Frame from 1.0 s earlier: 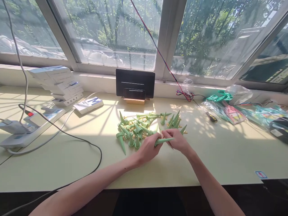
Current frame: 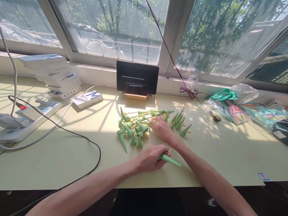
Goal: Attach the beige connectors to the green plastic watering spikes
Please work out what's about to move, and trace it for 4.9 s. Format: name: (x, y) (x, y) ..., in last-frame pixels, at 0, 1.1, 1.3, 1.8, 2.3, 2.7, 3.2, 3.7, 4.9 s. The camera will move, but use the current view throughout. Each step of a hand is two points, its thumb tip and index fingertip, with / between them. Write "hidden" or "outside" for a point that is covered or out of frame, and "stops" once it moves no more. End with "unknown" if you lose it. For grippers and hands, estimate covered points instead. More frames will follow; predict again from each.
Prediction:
green plastic watering spike: (167, 159) (169, 160) (169, 161) (169, 160) (170, 161) (169, 158) (165, 148) (162, 142) (162, 144)
small beige connector: hidden hidden hidden hidden hidden (140, 117) (171, 130) (174, 137) (172, 135)
left hand: (168, 155)/(167, 157) (165, 158)/(168, 159) (166, 159)/(168, 159) (168, 159)/(168, 159) (167, 158)/(167, 159) (166, 157)/(167, 157) (159, 147)/(161, 149) (154, 141)/(158, 143) (157, 143)/(160, 144)
right hand: (157, 126)/(149, 124) (152, 130)/(147, 131) (150, 126)/(145, 129) (145, 123)/(143, 128) (144, 123)/(143, 127) (141, 119)/(141, 122) (171, 132)/(171, 134) (174, 137)/(174, 140) (172, 138)/(170, 135)

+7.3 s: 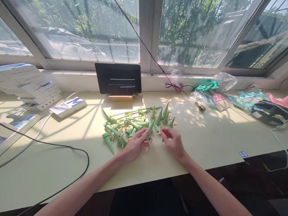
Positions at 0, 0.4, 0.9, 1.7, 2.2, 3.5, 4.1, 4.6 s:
green plastic watering spike: (150, 130) (149, 129) (147, 125) (148, 125) (146, 124) (147, 127) (148, 128) (149, 130)
small beige connector: (159, 134) (160, 133) (155, 127) (153, 128) (152, 128) (151, 130) (151, 131) (152, 133)
left hand: (150, 132)/(153, 133) (147, 129)/(151, 131) (148, 129)/(151, 132) (149, 132)/(152, 127) (149, 132)/(150, 127) (148, 135)/(148, 128) (147, 135)/(149, 128) (148, 136)/(150, 128)
right hand: (161, 132)/(160, 134) (162, 132)/(161, 133) (159, 127)/(157, 128) (156, 129)/(156, 127) (155, 129)/(154, 126) (153, 129)/(152, 127) (153, 129)/(154, 135) (153, 130)/(155, 136)

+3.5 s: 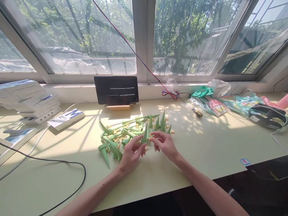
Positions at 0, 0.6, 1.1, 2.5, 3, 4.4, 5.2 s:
right hand: (151, 139)/(150, 136) (151, 139)/(153, 145) (151, 140)/(154, 146) (150, 140)/(154, 146) (150, 141)/(154, 147) stops

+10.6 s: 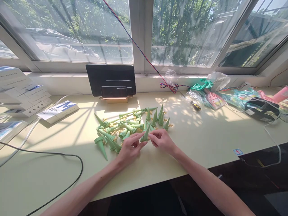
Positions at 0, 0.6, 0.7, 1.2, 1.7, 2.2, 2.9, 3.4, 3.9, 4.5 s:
green plastic watering spike: (145, 136) (145, 135) (145, 133) (145, 135) (145, 133) (145, 132) (146, 129) (142, 128) (139, 140) (141, 144)
small beige connector: (148, 139) (149, 139) (149, 138) (149, 139) (148, 138) (148, 137) (147, 137) (146, 134) (146, 138) (150, 138)
left hand: (146, 142)/(148, 132) (146, 142)/(147, 132) (146, 142)/(147, 134) (146, 142)/(148, 133) (146, 142)/(145, 139) (146, 141)/(147, 138) (143, 138)/(147, 131) (141, 136)/(142, 127) (142, 140)/(143, 134) (147, 142)/(145, 139)
right hand: (148, 135)/(151, 143) (148, 135)/(151, 143) (148, 135)/(151, 143) (148, 135)/(152, 143) (149, 136)/(153, 144) (149, 136)/(154, 144) (145, 141)/(150, 141) (150, 133)/(151, 137) (147, 142)/(149, 147) (152, 139)/(151, 140)

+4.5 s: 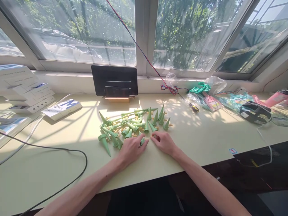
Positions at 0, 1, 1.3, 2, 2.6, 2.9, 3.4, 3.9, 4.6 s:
small beige connector: (150, 137) (145, 131) (144, 131) (145, 131) (144, 130) (144, 132) (144, 132) (149, 125) (149, 125)
left hand: (147, 140)/(145, 138) (145, 137)/(145, 134) (146, 137)/(145, 134) (143, 135)/(147, 132) (141, 134)/(143, 136) (141, 134)/(143, 136) (141, 133)/(142, 136) (144, 137)/(143, 136) (148, 140)/(146, 140)
right hand: (152, 138)/(152, 139) (146, 129)/(148, 131) (144, 134)/(145, 136) (145, 131)/(147, 133) (145, 130)/(144, 130) (146, 129)/(147, 134) (146, 129)/(148, 137) (150, 125)/(150, 129) (149, 127)/(149, 127)

